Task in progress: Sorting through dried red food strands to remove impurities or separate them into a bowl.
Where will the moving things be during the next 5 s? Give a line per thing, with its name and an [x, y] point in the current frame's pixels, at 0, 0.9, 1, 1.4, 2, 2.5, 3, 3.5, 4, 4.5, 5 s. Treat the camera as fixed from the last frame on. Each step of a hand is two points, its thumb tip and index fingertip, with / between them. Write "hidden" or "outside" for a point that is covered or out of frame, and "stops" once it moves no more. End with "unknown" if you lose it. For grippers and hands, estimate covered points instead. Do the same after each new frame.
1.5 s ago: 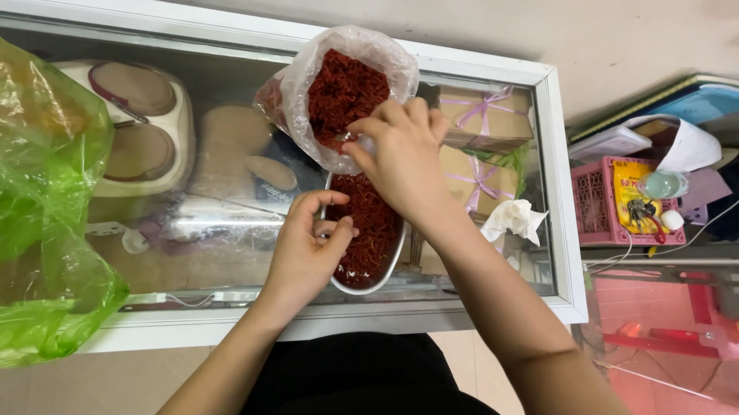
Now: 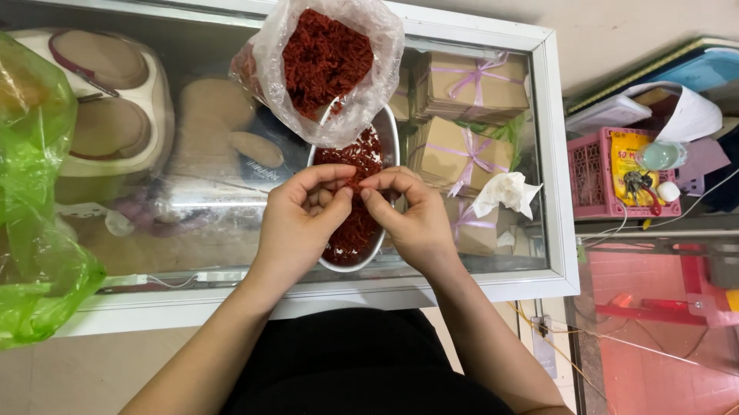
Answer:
left hand: [349, 195]/[353, 174] [354, 196]/[354, 190] [352, 195]/[352, 190] [349, 195]/[348, 195] [369, 205]/[359, 192] [354, 210]/[361, 185] [313, 101]/[320, 78] [280, 72]/outside [297, 88]/[290, 10] [302, 90]/[285, 20] [304, 96]/[290, 37]
right hand: [367, 197]/[367, 190] [366, 194]/[366, 190] [362, 196]/[367, 188] [362, 202]/[370, 195] [380, 178]/[379, 168] [361, 162]/[369, 153] [355, 62]/[349, 35] [326, 41]/[332, 0] [316, 38]/[315, 14] [327, 62]/[337, 50] [329, 109]/[338, 48]

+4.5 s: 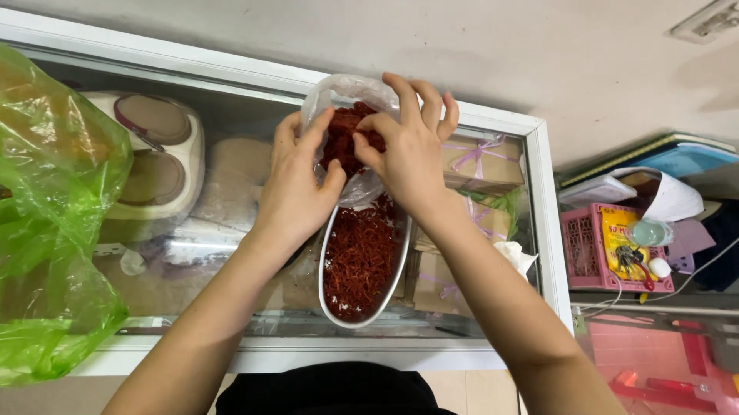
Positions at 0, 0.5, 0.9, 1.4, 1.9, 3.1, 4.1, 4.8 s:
small piece of dried red food: hidden hidden hidden [363, 143] [368, 132] [381, 241] [386, 250] [392, 242]
left hand: [335, 166]/[328, 110] [337, 171]/[330, 123] [331, 175]/[333, 129] [346, 157]/[344, 132] [354, 139]/[343, 128] [378, 249]/[375, 238] [380, 260]/[377, 248] [370, 252]/[368, 245]
right hand: [358, 142]/[367, 134] [356, 181]/[370, 133] [360, 171]/[370, 137] [370, 162]/[378, 139] [386, 150]/[390, 142] [389, 255]/[394, 246] [388, 261]/[396, 251] [414, 244]/[414, 241]

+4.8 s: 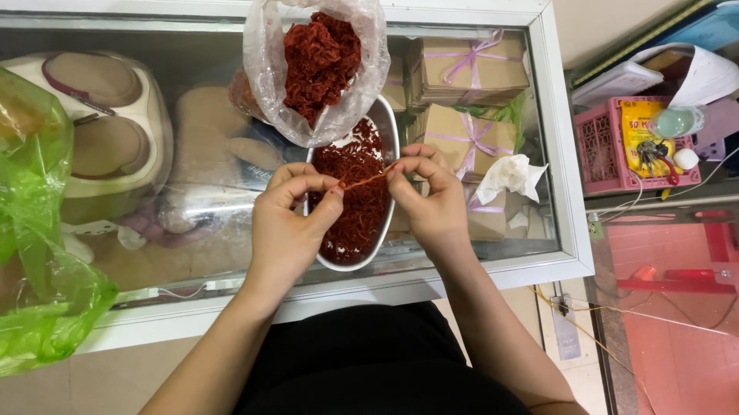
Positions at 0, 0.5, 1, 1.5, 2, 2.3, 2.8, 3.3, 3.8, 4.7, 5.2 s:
left hand: [338, 194]/[336, 186] [342, 196]/[342, 183] [349, 202]/[345, 190] [350, 204]/[343, 195] [350, 196]/[341, 186] [353, 185]/[344, 176] [340, 182]/[336, 174] [321, 186]/[323, 173] [325, 186]/[327, 173] [329, 197]/[326, 181] [315, 175]/[316, 139]
right hand: [391, 179]/[391, 176] [386, 182]/[386, 183] [367, 197]/[369, 190] [371, 194]/[372, 188] [365, 194]/[368, 187] [367, 183]/[370, 171] [381, 168]/[384, 166] [375, 169]/[376, 160] [368, 168]/[376, 147] [321, 98]/[316, 78] [355, 141]/[356, 130]

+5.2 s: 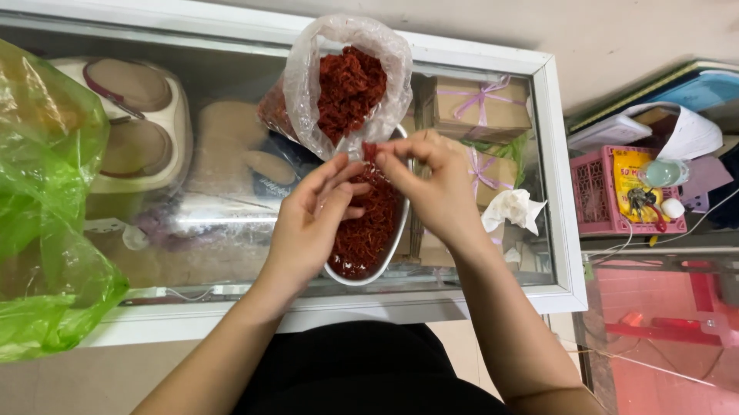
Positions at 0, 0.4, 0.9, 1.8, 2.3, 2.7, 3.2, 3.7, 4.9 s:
small piece of dried red food: [371, 151] [373, 193] [364, 198] [369, 204] [365, 201] [373, 200] [376, 202] [384, 199] [372, 195]
left hand: [345, 189]/[346, 156] [361, 201]/[367, 180] [353, 201]/[356, 175] [356, 201]/[350, 175] [360, 211]/[360, 176] [364, 208]/[365, 183] [372, 215]/[370, 189] [382, 211]/[376, 199] [360, 204]/[359, 188]
right hand: [384, 161]/[385, 151] [389, 201]/[387, 189] [377, 215]/[383, 202] [387, 210]/[390, 206] [376, 214]/[381, 200] [387, 204]/[386, 198] [386, 202]/[386, 200] [395, 196]/[393, 196] [386, 202]/[389, 191]

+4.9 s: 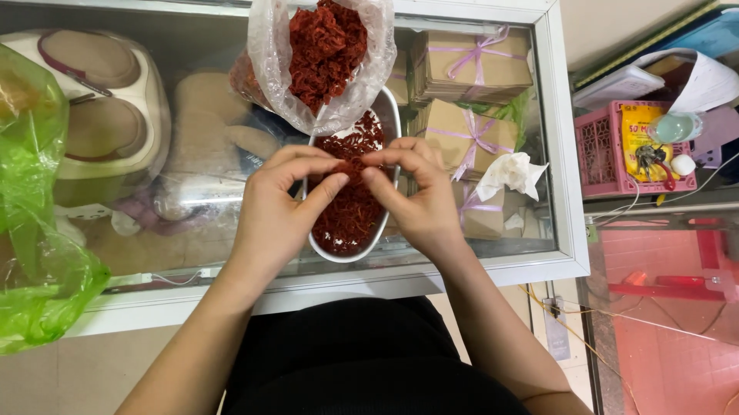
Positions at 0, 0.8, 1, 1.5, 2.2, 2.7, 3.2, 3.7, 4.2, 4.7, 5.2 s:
small piece of dried red food: hidden hidden hidden hidden hidden [311, 62] [312, 73] [336, 126] [352, 153] [356, 161] [354, 160]
left hand: [340, 179]/[338, 162] [330, 181]/[338, 150] [329, 180]/[330, 144] [327, 171]/[333, 148] [304, 146]/[313, 126] [300, 78]/[288, 49] [297, 90]/[286, 76] [333, 146]/[329, 129] [330, 162]/[334, 150] [350, 176]/[350, 166] [334, 161]/[340, 158]
right hand: [370, 176]/[372, 164] [374, 178]/[381, 170] [371, 176]/[370, 164] [357, 83]/[363, 61] [325, 72]/[327, 50] [326, 83]/[328, 59] [332, 72]/[340, 53] [350, 130]/[345, 123] [375, 160]/[371, 152] [372, 165]/[365, 162] [374, 165]/[369, 164]

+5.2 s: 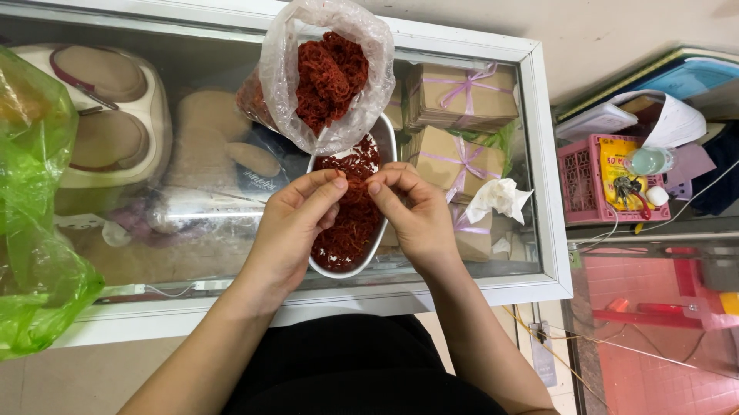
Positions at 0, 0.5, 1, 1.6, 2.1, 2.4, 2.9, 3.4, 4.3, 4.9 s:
small piece of dried red food: [357, 183] [353, 181] [336, 168] [293, 153] [307, 165] [313, 167] [339, 185] [338, 180] [342, 194] [325, 189]
left hand: [338, 184]/[344, 181] [327, 177]/[335, 174] [304, 185]/[307, 169] [267, 182]/[269, 159] [288, 191]/[290, 179] [298, 170]/[300, 166] [329, 189]/[326, 187] [324, 187]/[322, 184] [338, 200]/[332, 196] [322, 197]/[321, 196]
right hand: [375, 188]/[371, 187] [379, 189]/[376, 191] [370, 164]/[363, 166] [326, 146]/[320, 143] [333, 155]/[329, 151] [326, 180]/[325, 170] [355, 185]/[356, 180] [356, 191]/[354, 181] [348, 203]/[352, 196] [368, 191]/[367, 188]

